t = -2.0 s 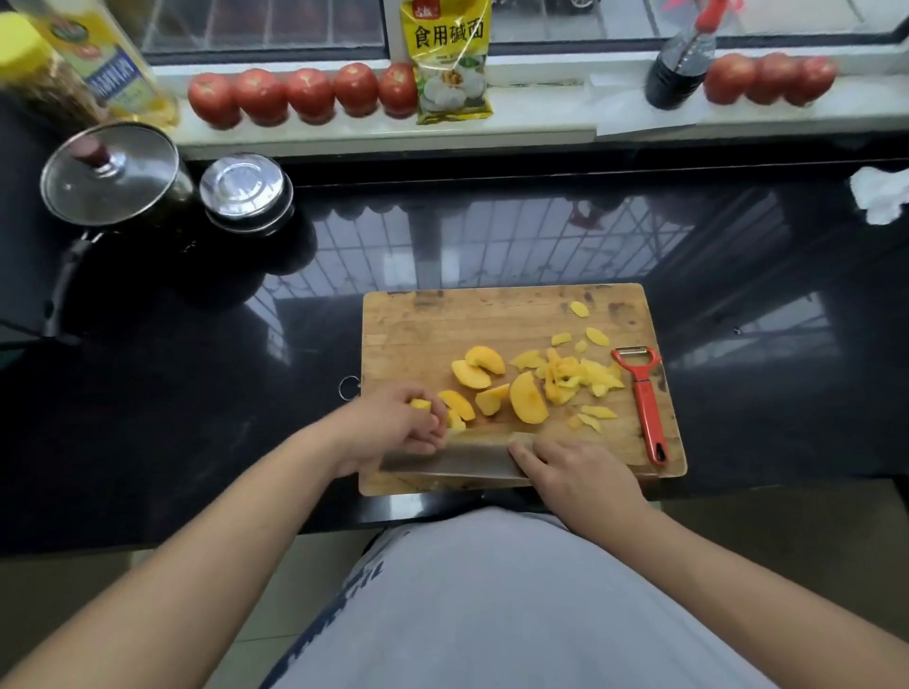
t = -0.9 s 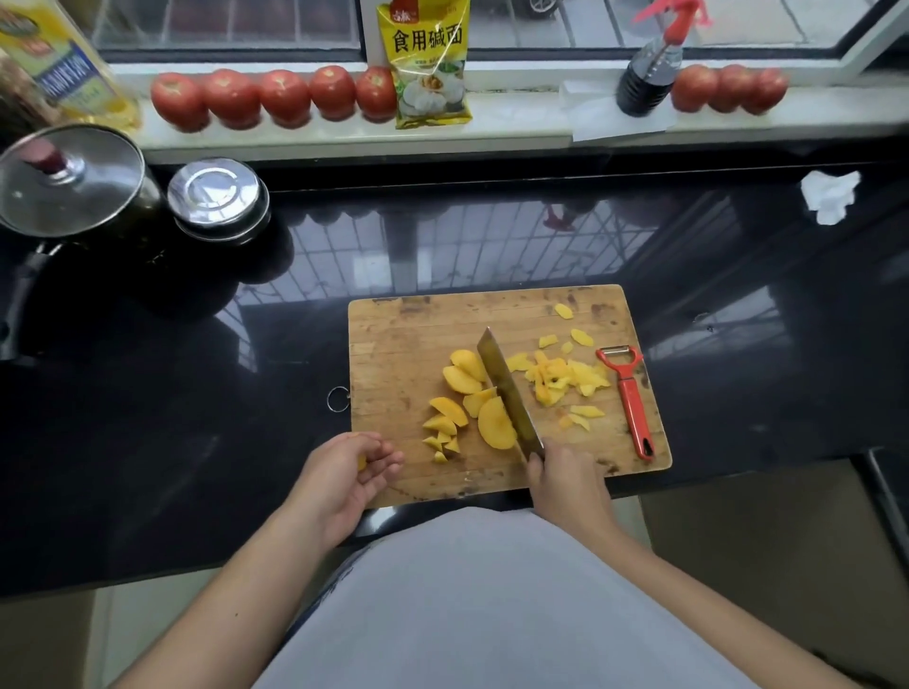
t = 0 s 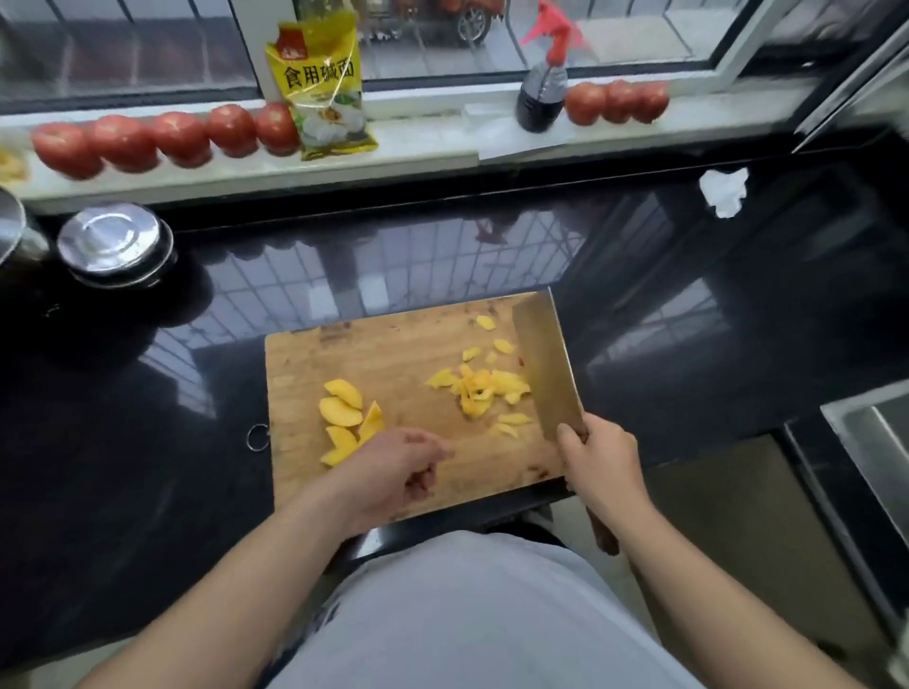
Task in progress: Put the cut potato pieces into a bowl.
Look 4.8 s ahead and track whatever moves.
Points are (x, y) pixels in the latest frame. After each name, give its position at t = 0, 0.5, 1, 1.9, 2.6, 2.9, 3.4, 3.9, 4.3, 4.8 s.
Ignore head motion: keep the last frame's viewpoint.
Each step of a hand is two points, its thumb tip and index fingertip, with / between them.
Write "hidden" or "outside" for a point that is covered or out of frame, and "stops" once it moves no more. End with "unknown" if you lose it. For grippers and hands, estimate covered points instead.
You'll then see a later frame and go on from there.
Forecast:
cleaver with wooden handle: (550, 376) (690, 327) (592, 321) (516, 326) (472, 370) (511, 361) (584, 357) (562, 402) (547, 422) (501, 454)
red peeler: (565, 389) (580, 373) (661, 338) stops
pile of yellow peels: (484, 386) (484, 386) (484, 386) (484, 386) (503, 401) (515, 401) (514, 401) (528, 390) (528, 396) (470, 406)
small yellow scrap piece: hidden hidden hidden (416, 477) (397, 502) (422, 506) hidden hidden hidden hidden
left hand: (448, 455)/(452, 456) (598, 395)/(589, 405) (539, 405)/(537, 403) (428, 459)/(422, 450) (413, 483)/(409, 471) (437, 487)/(433, 477) (480, 431)/(473, 407) (522, 386)/(498, 371) (526, 387)/(516, 376) (480, 393)/(462, 371)
right hand: (568, 431)/(569, 457) (712, 373)/(714, 397) (636, 340)/(635, 354) (552, 318)/(536, 316) (501, 321)/(485, 336) (541, 322)/(530, 328) (609, 374)/(616, 393) (580, 417)/(593, 433) (552, 453)/(558, 469) (501, 501)/(489, 487)

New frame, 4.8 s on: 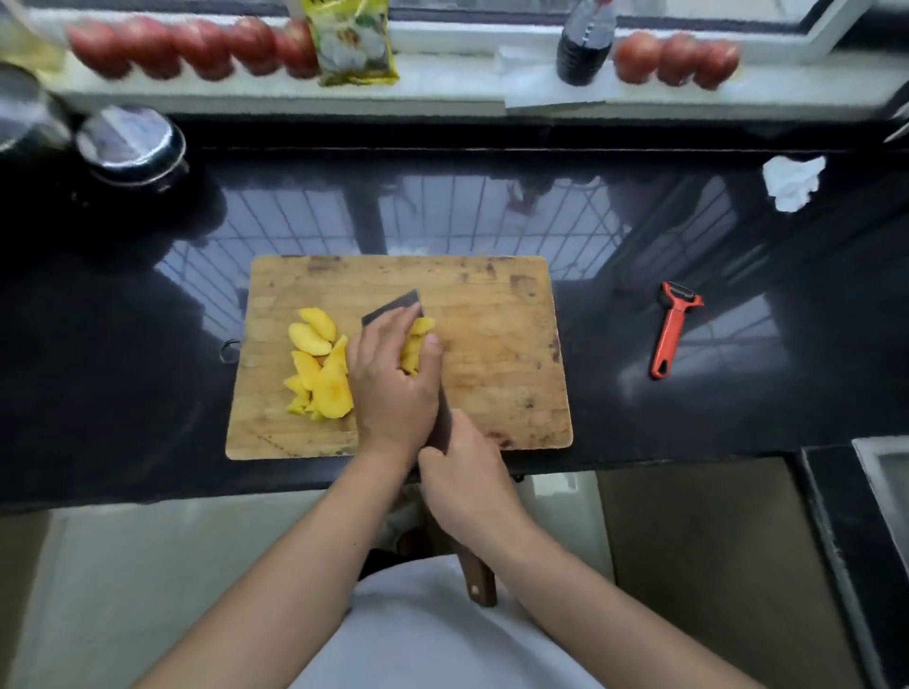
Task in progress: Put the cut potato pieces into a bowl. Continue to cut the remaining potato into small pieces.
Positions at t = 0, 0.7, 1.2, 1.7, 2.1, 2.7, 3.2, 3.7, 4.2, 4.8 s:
cleaver with wooden handle: (438, 401) outside outside outside outside outside (450, 450) (472, 368) (507, 313) (496, 328)
pile of yellow peels: (415, 345) outside outside outside outside outside hidden hidden hidden hidden
large yellow potato chunk: (332, 392) (332, 392) (332, 392) (332, 392) (332, 392) (332, 392) (332, 392) (332, 392) (338, 355) (397, 368)
left hand: (427, 333)/(419, 312) outside outside outside outside outside (279, 533)/(293, 521) (314, 418)/(332, 395) (323, 368)/(342, 338) (400, 374)/(403, 350)
right hand: (425, 448)/(418, 432) outside outside outside outside outside (462, 522)/(455, 501) (480, 428)/(470, 420) (529, 362)/(521, 356) (514, 377)/(505, 372)

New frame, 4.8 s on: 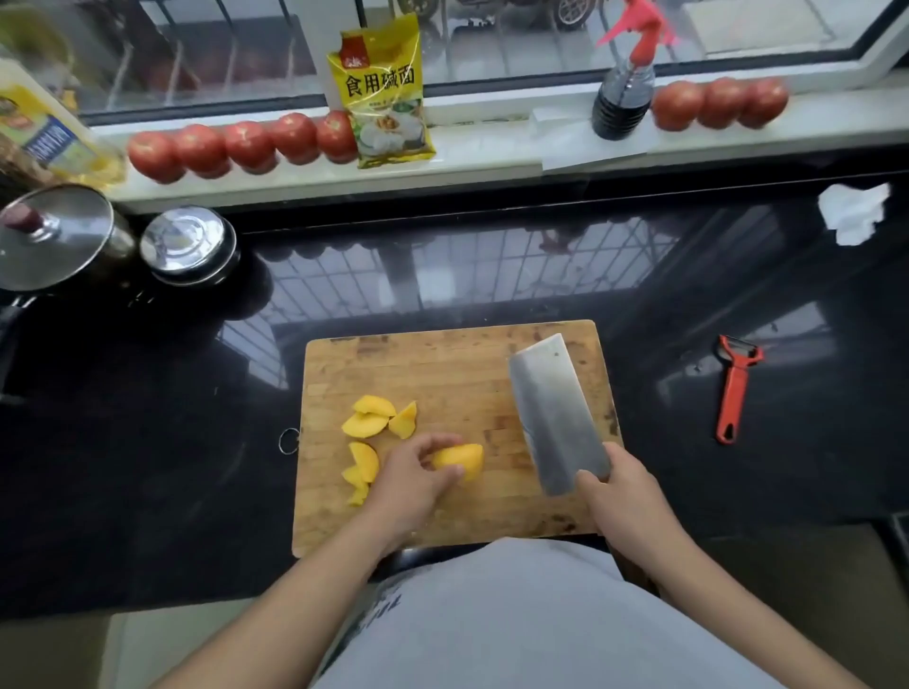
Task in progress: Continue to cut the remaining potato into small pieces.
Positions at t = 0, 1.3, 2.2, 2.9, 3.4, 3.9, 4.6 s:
cleaver with wooden handle: (560, 420) (522, 459) (516, 470) (504, 454) (587, 427) (585, 439) (525, 429)
large yellow potato chunk: (459, 460) (503, 470) (496, 467) (499, 464) (511, 462) (531, 432) (509, 437)
rounded yellow potato half chunk: hidden hidden hidden hidden (476, 460) (452, 456) (420, 450)
left hand: (463, 467)/(463, 441) (486, 460)/(478, 464) (493, 470)/(484, 467) (500, 466)/(486, 457) (473, 472)/(478, 434) (554, 442)/(514, 439) (500, 446)/(491, 443)
right hand: (583, 474)/(573, 470) (555, 514)/(563, 531) (551, 532)/(563, 548) (543, 512)/(538, 510) (613, 478)/(608, 487) (606, 484)/(605, 492) (557, 472)/(552, 474)

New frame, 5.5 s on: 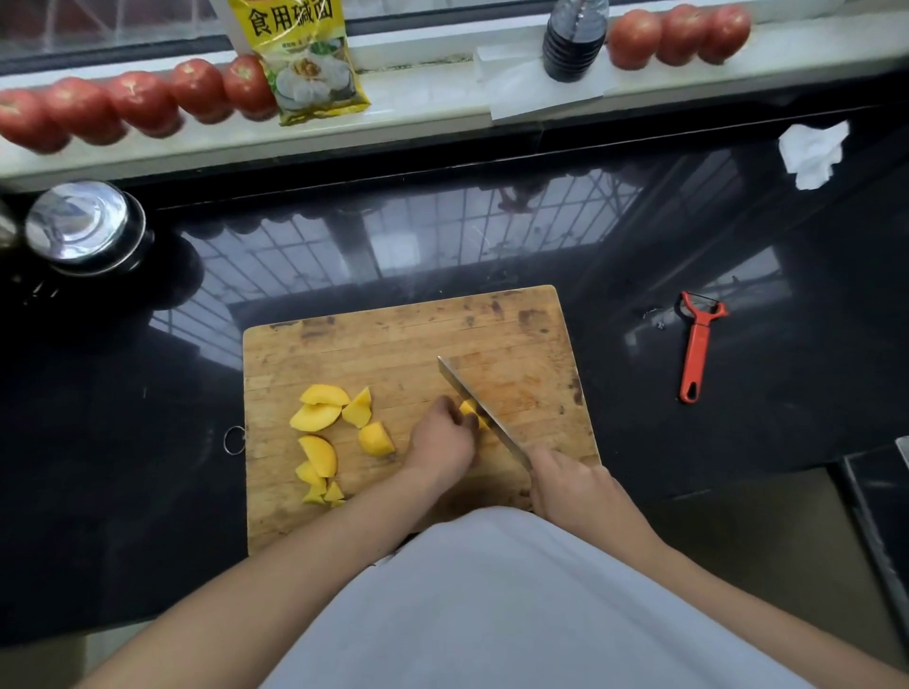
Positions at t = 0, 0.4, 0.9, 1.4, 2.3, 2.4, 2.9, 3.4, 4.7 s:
cleaver with wooden handle: (487, 416) (468, 397) (490, 413) (490, 424) (485, 420) (485, 423) (463, 399) (483, 414) (489, 431)
right hand: (535, 472)/(528, 472) (513, 449)/(506, 452) (532, 466)/(529, 472) (531, 476)/(525, 477) (527, 475)/(521, 474) (530, 477)/(523, 478) (507, 454)/(501, 457) (521, 466)/(517, 471) (525, 486)/(524, 484)

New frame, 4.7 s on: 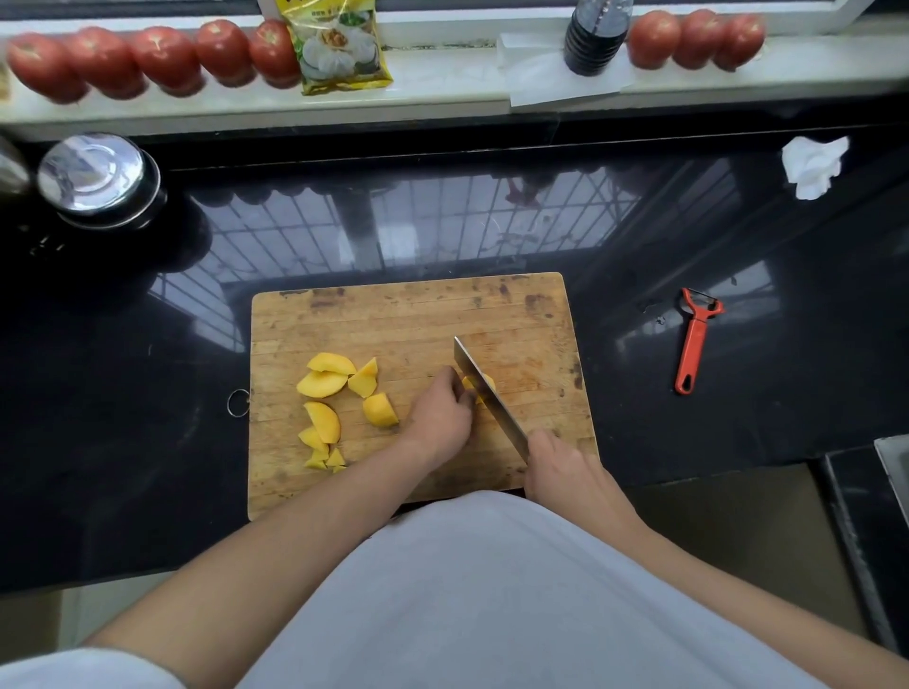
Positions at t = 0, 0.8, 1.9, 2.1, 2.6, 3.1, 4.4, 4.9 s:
cleaver with wooden handle: (494, 403) (479, 382) (486, 378) (480, 387) (461, 372) (457, 364) (478, 382) (477, 371)
left hand: (470, 384)/(469, 393) (465, 387)/(466, 395) (463, 389)/(463, 396) (462, 388)/(462, 394) (461, 395)/(465, 382) (455, 382)/(449, 383) (455, 375)/(453, 380) (459, 382)/(466, 366)
right hand: (527, 458)/(526, 455) (516, 439)/(507, 442) (514, 437)/(515, 441) (523, 447)/(511, 449) (502, 420)/(491, 424) (503, 428)/(489, 425) (509, 447)/(502, 437) (503, 418)/(499, 419)

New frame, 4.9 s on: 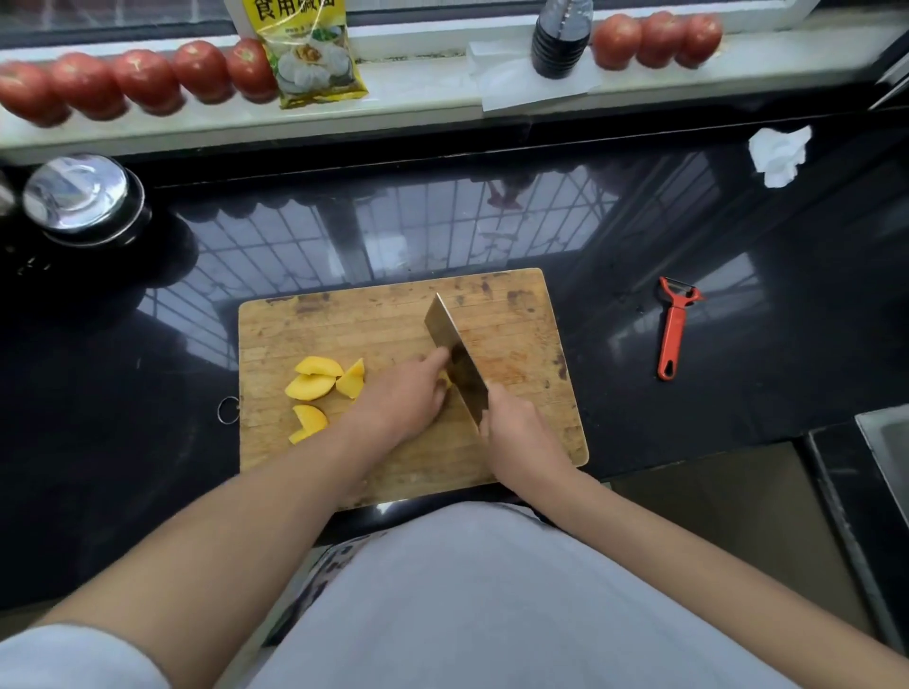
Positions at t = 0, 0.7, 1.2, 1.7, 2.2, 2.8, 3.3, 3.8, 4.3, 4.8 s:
cleaver with wooden handle: (460, 365) (466, 376) (453, 389) (458, 390) (453, 395) (462, 403) (429, 370) (462, 404) (460, 404) (424, 364)
left hand: (444, 377)/(451, 361) (436, 394)/(450, 426) (434, 399)/(450, 427) (438, 394)/(452, 428) (436, 398)/(451, 428) (439, 392)/(450, 420) (438, 402)/(451, 428) (440, 400)/(449, 421) (440, 399)/(452, 421) (438, 403)/(451, 429)
right hand: (488, 410)/(485, 411) (503, 428)/(502, 434) (504, 438)/(491, 437) (502, 436)/(495, 439) (502, 441)/(491, 445) (512, 451)/(505, 455) (477, 420)/(468, 428) (509, 458)/(504, 461) (508, 460)/(498, 460) (475, 411)/(464, 412)

